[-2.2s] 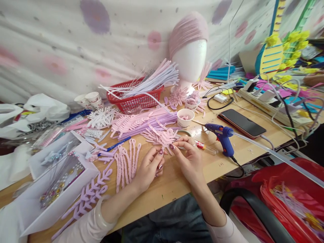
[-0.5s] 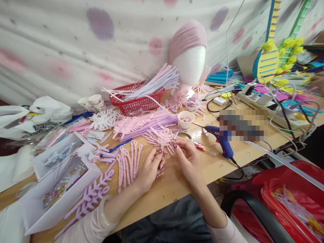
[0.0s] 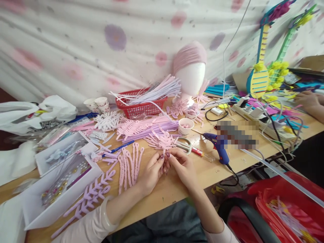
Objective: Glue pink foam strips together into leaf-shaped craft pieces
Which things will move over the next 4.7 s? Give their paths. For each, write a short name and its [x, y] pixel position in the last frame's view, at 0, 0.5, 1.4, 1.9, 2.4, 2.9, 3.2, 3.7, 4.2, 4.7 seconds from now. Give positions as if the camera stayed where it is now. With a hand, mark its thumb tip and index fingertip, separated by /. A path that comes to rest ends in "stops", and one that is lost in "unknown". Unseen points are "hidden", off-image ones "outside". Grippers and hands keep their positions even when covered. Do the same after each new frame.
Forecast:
pink leaf-shaped craft piece: [165, 144] [168, 145] [170, 150] [171, 150] [168, 146] [168, 147] [171, 149] [168, 152] [169, 168] [174, 170]
left hand: [168, 155]/[168, 158] [170, 156]/[170, 159] [170, 158]/[172, 163] [170, 159]/[172, 163] [168, 157]/[170, 161] [169, 157]/[170, 162] [172, 158]/[174, 163] [172, 159]/[175, 164] [175, 180]/[177, 185] [180, 182]/[181, 187]
right hand: [167, 154]/[165, 157] [174, 153]/[174, 151] [177, 153]/[176, 155] [178, 154]/[177, 156] [173, 155]/[171, 154] [175, 153]/[173, 151] [176, 155]/[174, 154] [174, 158]/[170, 157] [172, 171]/[167, 176] [176, 172]/[169, 180]

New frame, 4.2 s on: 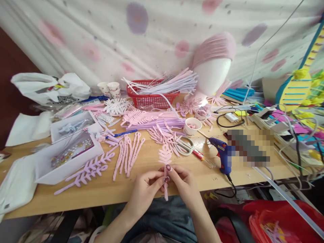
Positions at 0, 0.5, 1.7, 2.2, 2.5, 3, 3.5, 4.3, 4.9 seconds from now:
pink leaf-shaped craft piece: [166, 163] [170, 166] [166, 170] [165, 170] [166, 170] [163, 169] [162, 166] [162, 164] [164, 151]
short pink strip: hidden hidden [163, 175] [162, 175] [162, 173] [155, 176] [154, 175] [152, 177] [163, 165]
left hand: [168, 176]/[169, 181] [173, 179]/[173, 183] [162, 177]/[165, 177] [160, 175]/[164, 178] [157, 173]/[158, 173] [155, 168]/[154, 171] [154, 166]/[154, 169] [152, 165]/[150, 164] [167, 160]/[164, 163]
right hand: [168, 167]/[161, 170] [171, 169]/[163, 175] [170, 175]/[164, 184] [168, 175]/[163, 182] [168, 173]/[162, 180] [165, 179]/[159, 176] [164, 178]/[159, 179] [164, 176]/[160, 175] [166, 158]/[162, 158]

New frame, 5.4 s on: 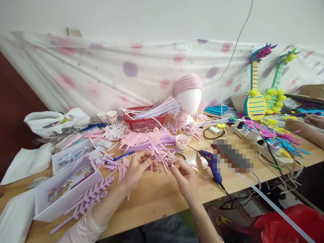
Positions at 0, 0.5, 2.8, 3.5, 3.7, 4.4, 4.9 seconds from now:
pink leaf-shaped craft piece: [154, 144] [158, 156] [152, 161] [146, 160] [143, 156] [139, 161] [144, 153]
short pink strip: [169, 165] [175, 153] hidden hidden hidden hidden hidden
left hand: [157, 157]/[154, 159] [158, 166]/[159, 170] [159, 169]/[155, 175] [160, 168]/[156, 173] [156, 162]/[152, 171] [159, 175]/[162, 181] [155, 162]/[150, 174]
right hand: [171, 163]/[176, 175] [178, 151]/[175, 159] [158, 173]/[157, 174] [155, 175]/[152, 176] [156, 176]/[154, 174] [158, 176]/[163, 172] [163, 197]/[166, 168]

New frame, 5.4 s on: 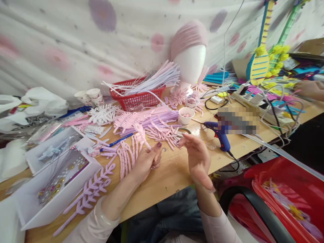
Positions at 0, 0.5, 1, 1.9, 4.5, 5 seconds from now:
pink leaf-shaped craft piece: [142, 137] [147, 137] [160, 133] [174, 141] [162, 134] [163, 134]
left hand: [164, 143]/[155, 159] [165, 143]/[157, 159] [164, 143]/[164, 149] [174, 157]/[174, 167] [165, 147]/[167, 148] [164, 145]/[163, 150]
right hand: [209, 190]/[186, 136] [189, 141]/[187, 151] [178, 142]/[176, 146] [180, 142]/[178, 141] unknown

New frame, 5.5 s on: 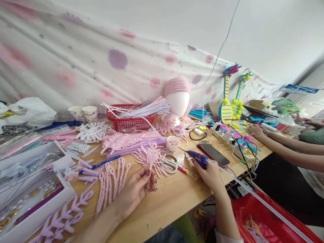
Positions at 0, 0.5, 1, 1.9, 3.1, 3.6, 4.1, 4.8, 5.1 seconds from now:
pink leaf-shaped craft piece: [152, 159] [152, 156] [153, 157] [153, 157] [146, 157] [149, 159] [150, 159] [147, 156] [144, 154]
blue hot glue gun: [193, 171] [180, 181] [178, 182] [179, 181] [203, 163] stops
left hand: [154, 173]/[153, 174] [152, 172]/[151, 172] [153, 172]/[154, 174] [154, 173]/[154, 175] [151, 170]/[147, 174] [153, 173]/[148, 176] [153, 173]/[148, 175] [152, 171]/[145, 177] [151, 171]/[148, 172]

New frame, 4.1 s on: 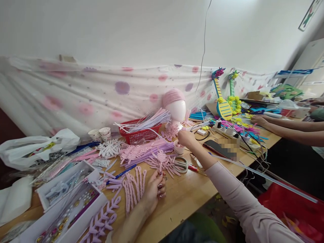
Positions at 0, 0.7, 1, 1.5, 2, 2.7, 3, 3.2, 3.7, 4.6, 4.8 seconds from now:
pink leaf-shaped craft piece: [161, 161] [159, 159] [156, 158] [153, 158] [152, 158] [163, 161] [165, 161] [166, 162] stops
short pink strip: hidden [166, 174] [167, 175] [167, 175] [167, 174] [172, 169] stops
left hand: [166, 172]/[163, 176] [165, 171]/[161, 177] [165, 171]/[162, 173] [163, 171]/[159, 173] [163, 171]/[159, 173] [165, 171]/[165, 179] [167, 172]/[167, 181] [168, 173]/[167, 182] [169, 174]/[169, 184] stops
right hand: [175, 139]/[177, 135] [170, 173]/[164, 176] [170, 176]/[167, 176] [173, 177]/[173, 175] [173, 173]/[173, 177] [173, 165]/[173, 167] stops

